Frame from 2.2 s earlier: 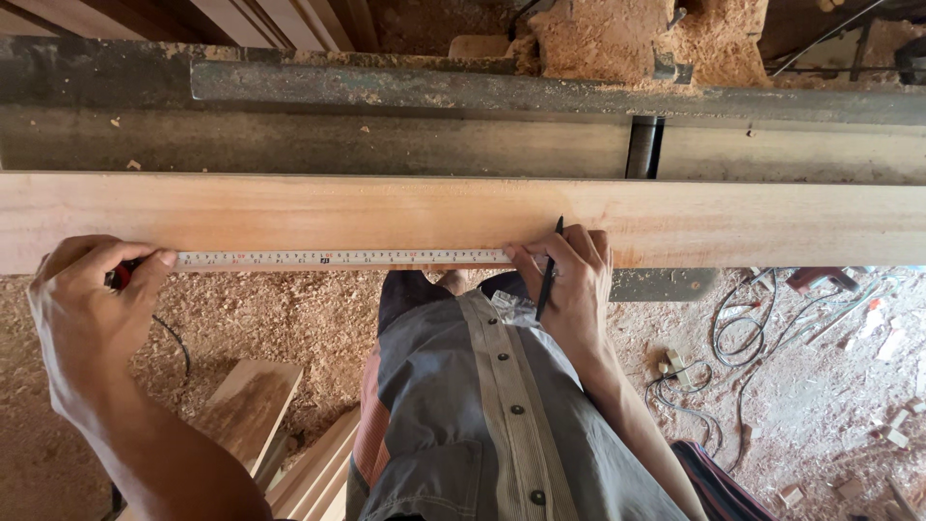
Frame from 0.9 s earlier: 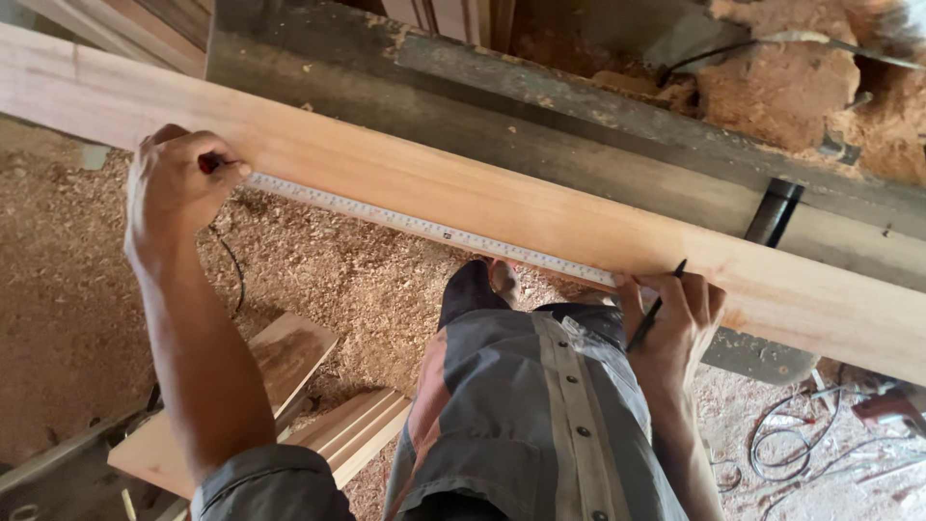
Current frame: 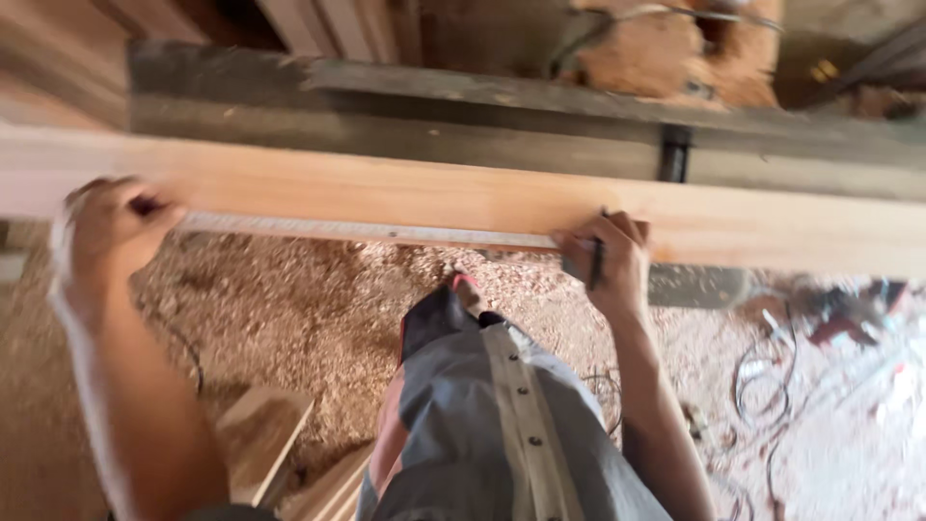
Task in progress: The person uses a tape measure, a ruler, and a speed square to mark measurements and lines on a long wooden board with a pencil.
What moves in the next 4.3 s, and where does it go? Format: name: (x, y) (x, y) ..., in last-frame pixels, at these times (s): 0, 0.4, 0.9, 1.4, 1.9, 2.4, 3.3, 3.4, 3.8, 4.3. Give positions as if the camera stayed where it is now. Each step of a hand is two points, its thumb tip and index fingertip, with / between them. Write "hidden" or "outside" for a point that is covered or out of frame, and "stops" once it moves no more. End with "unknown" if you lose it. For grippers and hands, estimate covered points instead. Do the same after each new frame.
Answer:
red and black tape measure: (143, 207) (122, 205) (145, 203) (164, 209) (182, 219) (173, 213) (184, 216) (181, 216) (178, 214) (173, 217)
black pencil: (598, 252) (599, 243) (600, 251) (599, 251) (380, 243) (390, 206) (404, 228) (401, 233) (406, 233) (412, 232)
left hand: (180, 214)/(157, 205) (161, 209)/(143, 208) (177, 215)/(157, 212) (209, 217)/(193, 211) (203, 220)/(189, 212) (187, 208)/(178, 201) (205, 217)/(192, 215) (204, 218)/(190, 214) stops
right hand: (555, 236)/(576, 239) (560, 230)/(576, 232) (565, 232)/(575, 234) (575, 229)/(584, 217) (342, 237)/(349, 233) (354, 196)/(361, 195) (365, 221)/(371, 219) (366, 223)/(370, 221) (370, 230)/(374, 230) (374, 229)/(378, 228)

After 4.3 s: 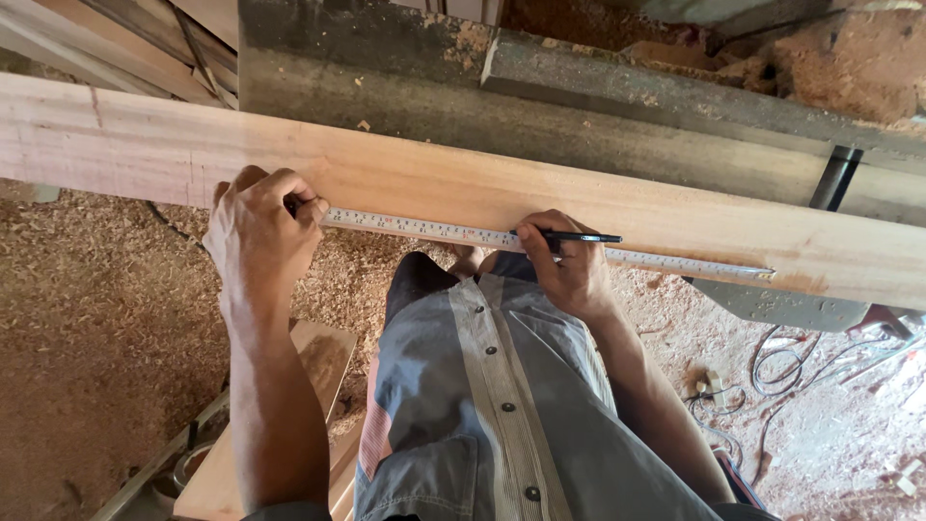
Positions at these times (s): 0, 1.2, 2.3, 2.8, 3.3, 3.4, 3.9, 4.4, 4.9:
red and black tape measure: (294, 205) (287, 210) (235, 214) (235, 213) (237, 212) (238, 210) (239, 199) (244, 201) (252, 197)
black pencil: (567, 236) (575, 220) (594, 202) (594, 203) (589, 210) (580, 219) (477, 227) stops
left hand: (323, 208)/(305, 205) (318, 208)/(302, 205) (271, 213)/(254, 208) (270, 211)/(253, 209) (270, 207)/(253, 208) (269, 207)/(253, 207) (266, 201)/(252, 198) (268, 200)/(253, 200) (278, 199)/(260, 199)
right hand: (524, 230)/(524, 227) (533, 217)/(527, 218) (556, 194)/(546, 200) (556, 196)/(546, 200) (548, 203)/(540, 205) (536, 210)/(530, 210) (436, 227)/(438, 219) stops

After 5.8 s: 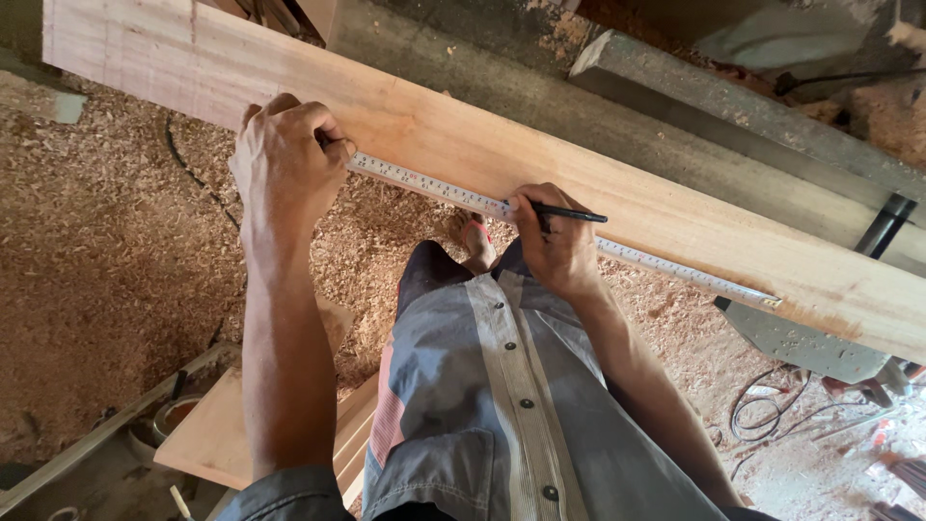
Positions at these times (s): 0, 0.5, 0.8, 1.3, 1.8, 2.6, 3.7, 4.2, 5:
red and black tape measure: (324, 140) (328, 138) (316, 214) (324, 315) (271, 246) (269, 206) (272, 202) (255, 205) (235, 188)
black pencil: (558, 211) (599, 192) (665, 286) (658, 402) (597, 336) (567, 264) (570, 261) (584, 275) (601, 287)
left hand: (350, 145)/(333, 144) (346, 146)/(334, 140) (348, 209)/(336, 208) (361, 314)/(355, 309) (309, 236)/(305, 232) (296, 194)/(282, 192) (303, 193)/(283, 191) (291, 198)/(269, 192) (263, 180)/(243, 176)
right hand: (518, 201)/(518, 196) (560, 184)/(544, 192) (665, 266)/(658, 252) (650, 399)/(661, 396) (575, 330)/(588, 323) (545, 253)/(564, 254) (549, 252)/(567, 251) (559, 271)/(578, 268) (572, 278)/(593, 287)

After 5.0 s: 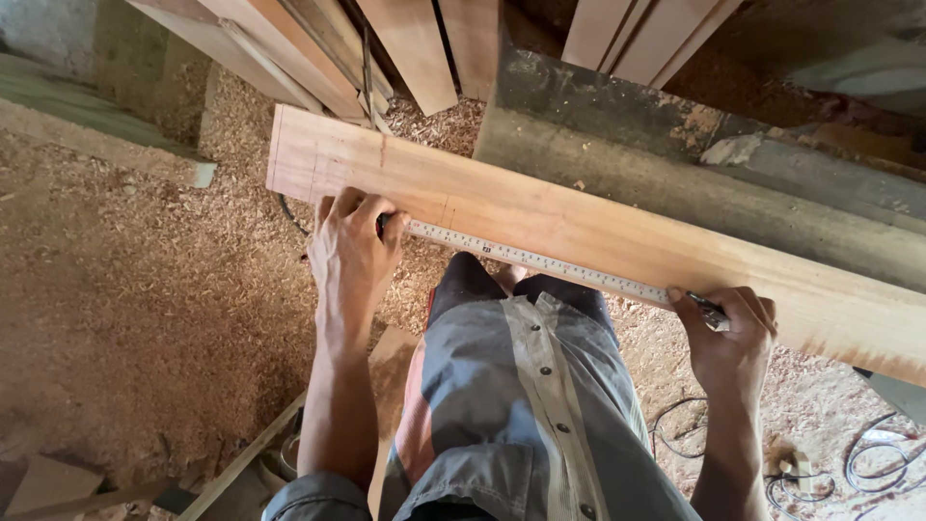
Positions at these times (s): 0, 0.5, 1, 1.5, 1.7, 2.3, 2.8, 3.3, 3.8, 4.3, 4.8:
red and black tape measure: (383, 224) (381, 226) (376, 225) (382, 221) (386, 222) (393, 218) (394, 206) (391, 209) (393, 206) (528, 222) (527, 127)
black pencil: (706, 304) (711, 306) (709, 293) (710, 294) (710, 293) (710, 280) (709, 278) (703, 276) (707, 276) (633, 296) (635, 297)
left hand: (405, 217)/(390, 214) (402, 219)/(388, 219) (404, 222)/(385, 219) (410, 218)/(392, 213) (412, 222)/(397, 215) (412, 221)/(397, 213) (410, 209)/(397, 203) (407, 207)/(396, 206) (408, 202)/(396, 207) (556, 230)/(544, 214) (543, 137)/(541, 69)
right hand: (675, 296)/(697, 304) (675, 294)/(703, 305) (673, 290)/(699, 293) (679, 291)/(703, 295) (681, 290)/(703, 291) (679, 282)/(700, 283) (678, 278)/(699, 280) (671, 277)/(695, 280) (676, 277)/(698, 281) (617, 276)/(632, 261) (636, 272)/(640, 269)

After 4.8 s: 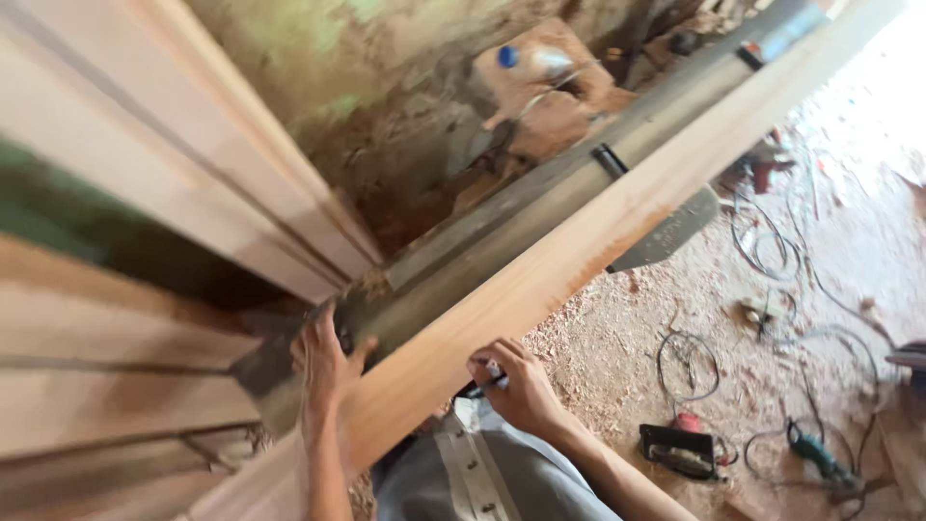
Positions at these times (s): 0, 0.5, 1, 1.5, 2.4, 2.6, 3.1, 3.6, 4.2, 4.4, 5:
red and black tape measure: (344, 340) (396, 310) (457, 274) stops
black pencil: (488, 381) hidden hidden hidden hidden (726, 236) (650, 320) stops
steel try square with orange handle: (770, 42) (770, 42) (770, 42) hidden hidden (742, 188) (529, 396) (517, 382) stops
left hand: (365, 333)/(327, 301) (360, 376)/(332, 354) (566, 329)/(529, 334) (572, 268)/(537, 266) (661, 300)/(646, 298) (712, 279)/(679, 252) (504, 406)/(496, 405) (495, 388)/(467, 398) (494, 386)/(447, 398) (494, 389)/(445, 404) (495, 394)/(435, 406)
right hand: (473, 366)/(474, 362) (584, 315)/(577, 312) (780, 81)/(785, 84) (717, 72)/(724, 68) (801, 95)/(817, 78) (698, 236)/(700, 213) (647, 312)/(632, 293) (645, 316)/(627, 296) (644, 316)/(625, 298) (639, 315)/(627, 299) (637, 313)/(629, 300)

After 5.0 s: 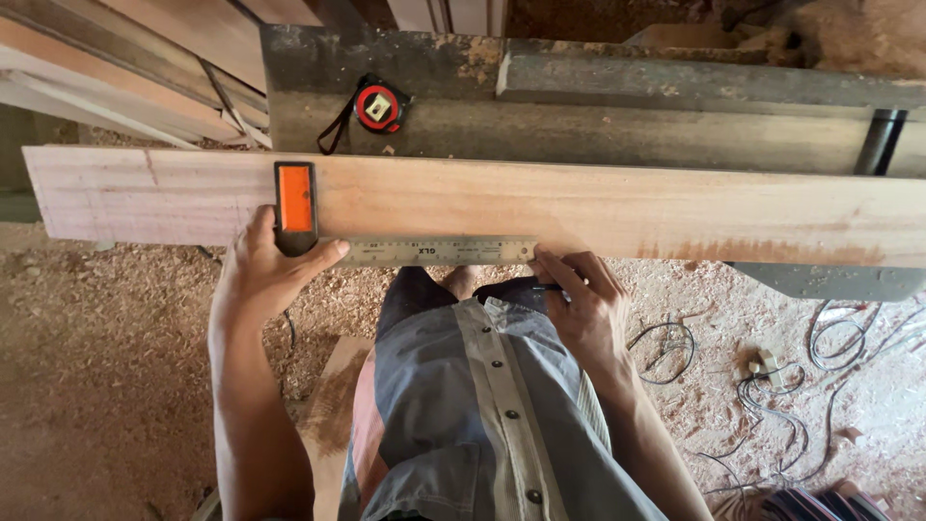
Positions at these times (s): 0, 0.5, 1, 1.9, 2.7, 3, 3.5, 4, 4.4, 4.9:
black pencil: (550, 288) (544, 282) (635, 258) (565, 244) (616, 241) (603, 236) (596, 238) stops
left hand: (341, 252)/(285, 226) (343, 236)/(283, 212) (342, 234)/(280, 223) (349, 231)/(289, 216) (335, 236)/(280, 227) stops
right hand: (542, 268)/(539, 250) (542, 267)/(535, 241) (643, 247)/(601, 261) (535, 234)/(524, 225) (566, 226)/(566, 225) (550, 227)/(552, 223) (548, 231)/(553, 222) (545, 231)/(549, 224) (545, 232)/(550, 225) (553, 234)/(554, 231)

